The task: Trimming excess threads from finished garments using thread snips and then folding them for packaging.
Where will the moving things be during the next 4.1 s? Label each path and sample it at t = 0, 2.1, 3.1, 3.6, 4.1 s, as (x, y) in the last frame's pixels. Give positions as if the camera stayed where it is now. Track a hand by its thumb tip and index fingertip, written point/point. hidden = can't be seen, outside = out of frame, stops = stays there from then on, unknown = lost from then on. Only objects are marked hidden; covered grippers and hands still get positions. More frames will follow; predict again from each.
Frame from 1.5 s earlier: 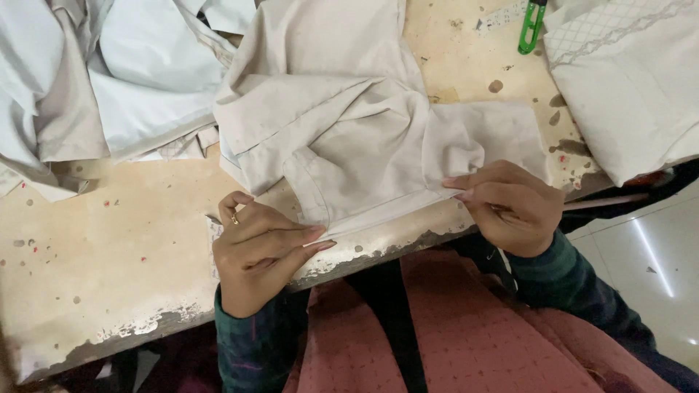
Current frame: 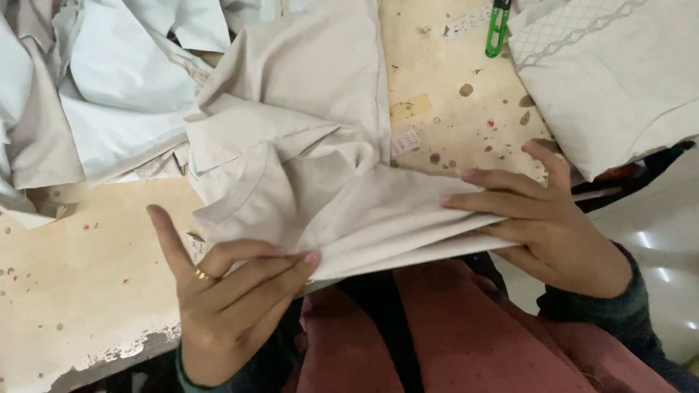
beige garment with embroidered border: (311, 153) (312, 142) (291, 208) (255, 190) (343, 282)
left hand: (312, 262)/(318, 262) (52, 273)/(52, 279) (154, 340)/(152, 326) (62, 337)/(78, 355) (63, 333)/(77, 346)
right hand: (476, 237)/(457, 238) (580, 163)/(559, 151) (326, 56)/(320, 46) outside (589, 98)/(583, 93)

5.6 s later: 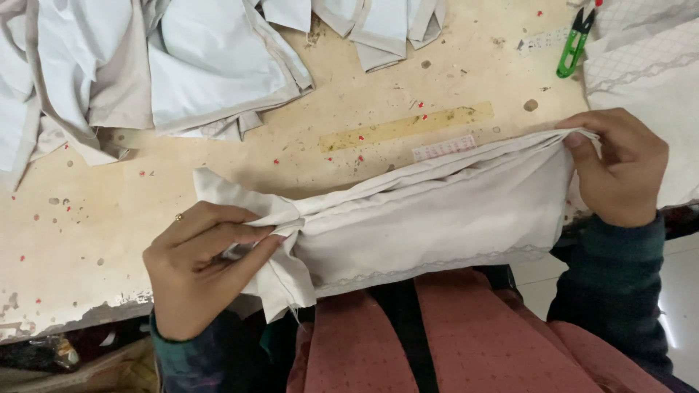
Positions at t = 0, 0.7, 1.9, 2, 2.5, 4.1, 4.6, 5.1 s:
beige garment with embroidered border: (399, 224) (358, 229) (384, 149) (379, 154) (405, 176) (683, 95) (663, 82) (689, 83)
beige garment with white lining: (76, 71) (76, 71) (76, 71) (76, 71) (76, 71) (76, 71) (76, 71) (43, 7)
left hand: (276, 233)/(262, 237) (179, 189)/(158, 217) (256, 295)/(254, 258) (265, 296)/(246, 263) (388, 207)/(408, 193) (390, 172)/(393, 139) (305, 112)/(304, 88) (119, 32)/(111, 16)
right hand: (568, 130)/(565, 123) (535, 171)/(533, 167) (335, 217)/(344, 171) (334, 203)/(358, 159) (374, 280)/(377, 278) outside outside outside/(698, 108)

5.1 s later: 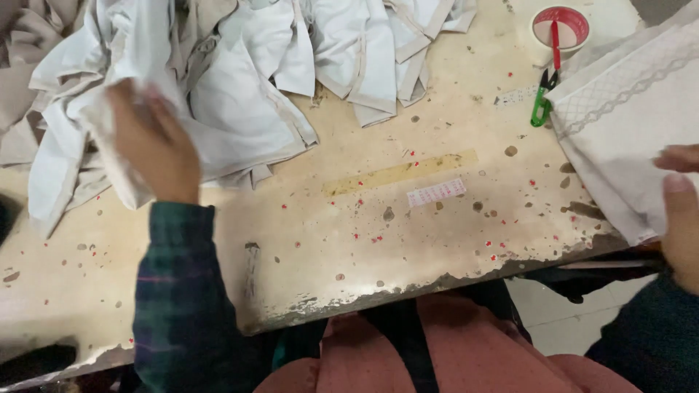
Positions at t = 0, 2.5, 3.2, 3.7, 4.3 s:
beige garment with embroidered border: (633, 131) (593, 152) stops
beige garment with white lining: (109, 93) (316, 62) (350, 156) (357, 168) (362, 182)
left hand: (160, 105)/(155, 93) (84, 136)/(86, 135) (404, 297)/(399, 255) (300, 319)/(289, 268) (249, 263)/(251, 270)

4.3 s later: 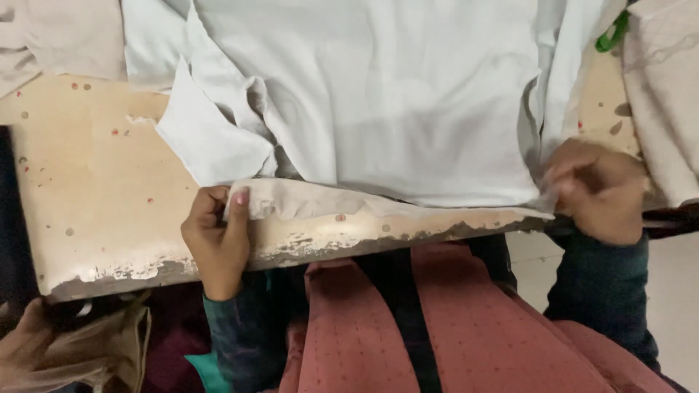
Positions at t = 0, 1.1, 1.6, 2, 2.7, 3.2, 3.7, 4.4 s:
beige garment with white lining: (382, 104) (372, 101) (374, 100) (376, 99) (383, 101) (386, 87) (376, 100) (370, 101)
green thread snips: (613, 32) (613, 32) (613, 32) (613, 32) (613, 32) (615, 24) (617, 17) (606, 123)
left hand: (236, 194)/(238, 203) (200, 189)/(237, 197) (227, 194)/(238, 198) (246, 188)/(240, 193) (235, 192)/(230, 201) (245, 202)/(238, 209) (249, 201)/(242, 209) (283, 186)/(283, 172)
right hand: (559, 190)/(555, 172) (559, 139)/(563, 159) (558, 137)/(558, 153) (560, 137)/(560, 157) (579, 131)/(569, 152) outside (579, 67)/(590, 54) (609, 137)/(610, 140)

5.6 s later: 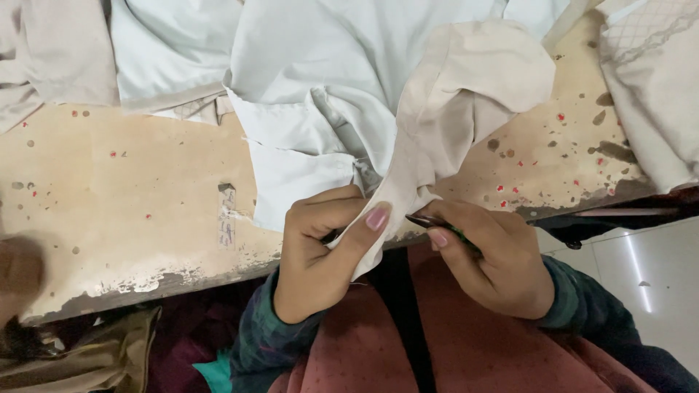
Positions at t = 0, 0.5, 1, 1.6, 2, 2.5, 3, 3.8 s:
green thread snips: (446, 229) (442, 228) (460, 228) (446, 232) (445, 231) (442, 230) (439, 230) (427, 240)
left hand: (385, 205)/(365, 251) (390, 205)/(361, 253) (398, 207)/(405, 252) (390, 212)/(408, 230) (393, 212)/(399, 239) (399, 201)/(378, 254) (393, 203)/(370, 257) (397, 205)/(372, 258)
right hand: (439, 232)/(430, 210) (439, 231)/(435, 218) (442, 218)/(433, 218) (444, 233)/(419, 218) (441, 231)/(420, 214) (430, 261)/(407, 252) (441, 234)/(424, 220) (434, 243)/(414, 224)

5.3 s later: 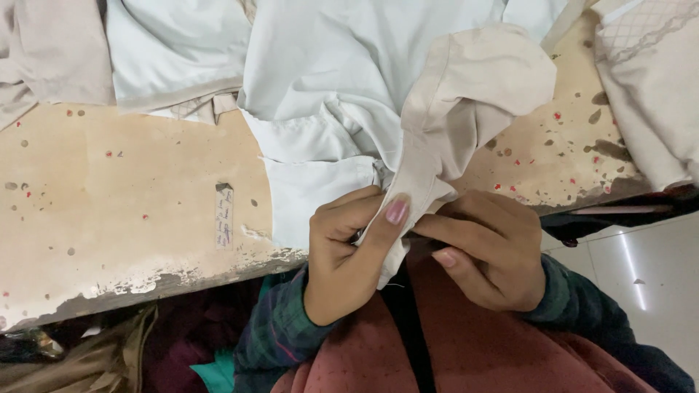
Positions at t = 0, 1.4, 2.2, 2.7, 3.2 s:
beige garment with white lining: (382, 115) (382, 113) (383, 109) (382, 109) (363, 117)
green thread snips: hidden (517, 203) (533, 140) (528, 140) (504, 127)
left hand: (404, 201)/(372, 251) (405, 195)/(373, 244) (367, 231)/(313, 132) (365, 227)/(313, 134) (171, 235)/(173, 202)
right hand: (443, 251)/(412, 221) (490, 193)/(493, 191) (484, 124)/(490, 132) (479, 126)/(486, 134) (467, 121)/(468, 100)

